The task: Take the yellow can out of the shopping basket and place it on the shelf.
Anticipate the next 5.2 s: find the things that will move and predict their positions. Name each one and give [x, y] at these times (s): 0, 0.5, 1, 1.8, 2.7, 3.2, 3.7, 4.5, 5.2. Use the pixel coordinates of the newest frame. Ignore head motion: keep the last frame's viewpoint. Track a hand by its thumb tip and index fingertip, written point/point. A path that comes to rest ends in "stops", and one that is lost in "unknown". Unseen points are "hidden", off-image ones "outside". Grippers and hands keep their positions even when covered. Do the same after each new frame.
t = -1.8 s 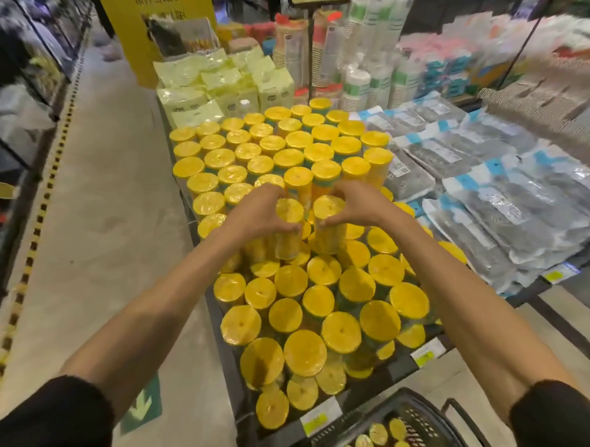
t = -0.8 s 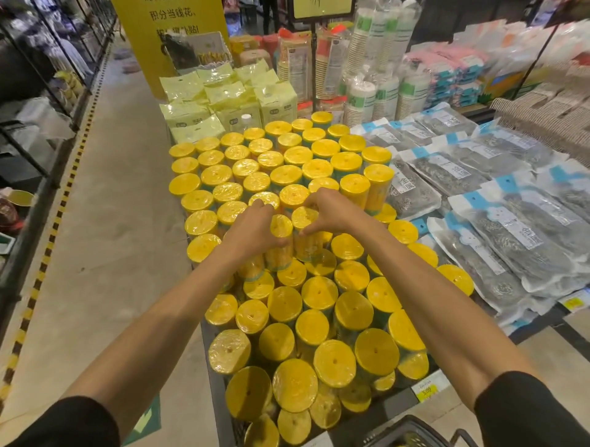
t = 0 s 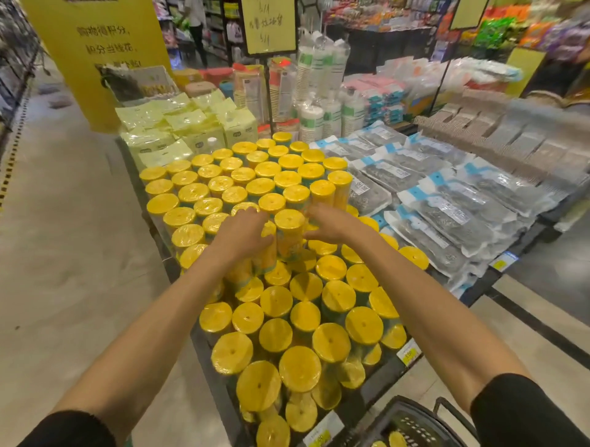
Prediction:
left hand: [274, 235]/[265, 220] [326, 317]/[325, 286] outside/[455, 432] outside outside/[498, 446] outside outside outside outside
right hand: [301, 238]/[305, 220] [370, 340]/[383, 311] outside outside outside/[552, 424] outside outside outside outside

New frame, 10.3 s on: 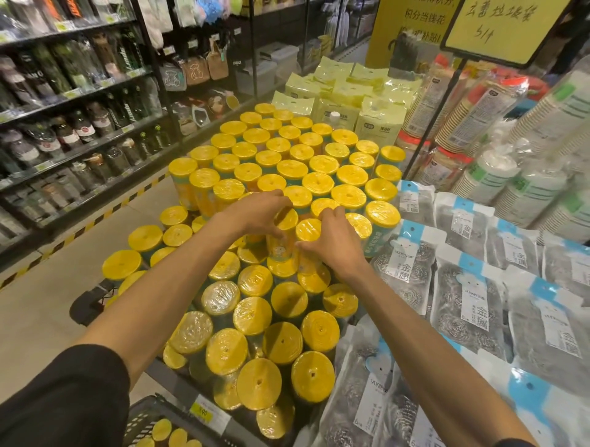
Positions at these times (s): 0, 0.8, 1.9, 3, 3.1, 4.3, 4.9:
left hand: [286, 239]/[292, 203] [273, 247]/[271, 221] outside outside outside outside outside
right hand: [296, 242]/[321, 218] [300, 243]/[321, 219] outside/[165, 436] outside outside outside outside

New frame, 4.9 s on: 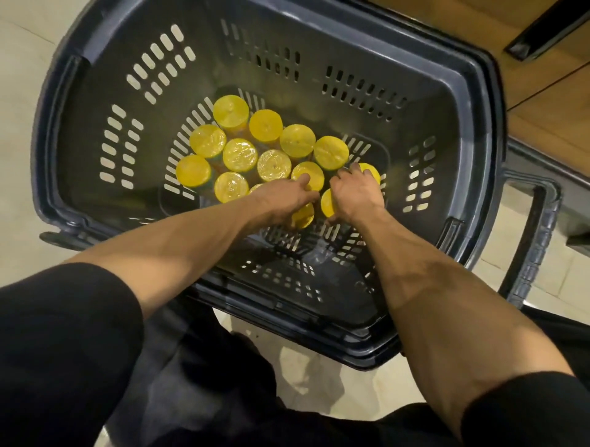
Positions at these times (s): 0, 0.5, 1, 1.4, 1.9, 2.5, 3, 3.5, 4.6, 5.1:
yellow-lidded can: [301, 217] [296, 213] [250, 209] hidden hidden hidden hidden hidden hidden hidden
yellow-lidded can: [331, 205] [351, 204] hidden hidden hidden hidden hidden hidden hidden hidden
left hand: [287, 222]/[310, 194] [291, 230]/[295, 190] unknown
right hand: [327, 219]/[336, 182] [350, 228]/[367, 192] unknown

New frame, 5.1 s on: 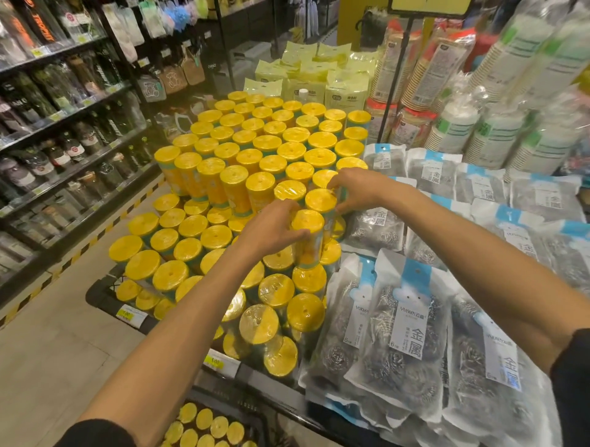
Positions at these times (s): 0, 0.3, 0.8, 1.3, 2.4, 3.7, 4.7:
left hand: [310, 232]/[297, 206] [273, 242]/[267, 215] [192, 332]/[197, 295] [139, 419]/[146, 381] outside outside/[223, 438] outside
right hand: [335, 213]/[330, 186] [330, 219]/[331, 194] [262, 328]/[279, 294] [201, 431]/[222, 385] outside outside/[250, 444] outside

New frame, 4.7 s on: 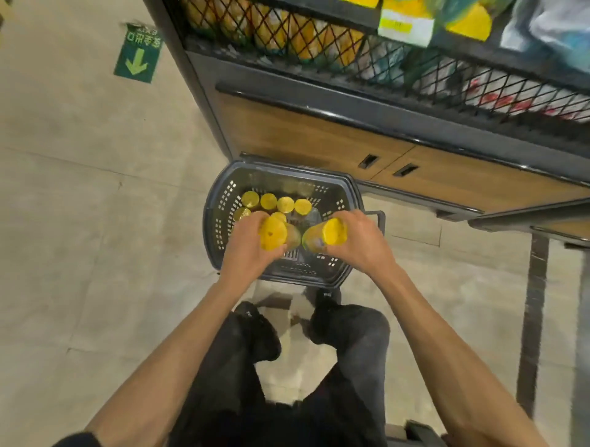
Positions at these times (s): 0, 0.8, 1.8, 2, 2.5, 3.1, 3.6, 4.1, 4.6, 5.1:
yellow-lidded can: [278, 235] outside outside outside outside outside outside outside outside outside
yellow-lidded can: [325, 235] [16, 350] outside outside outside outside outside outside outside outside
left hand: [293, 246]/[272, 220] outside outside outside outside outside outside outside outside outside
right hand: [320, 248]/[333, 219] [3, 389]/[20, 250] outside outside outside outside outside outside outside outside

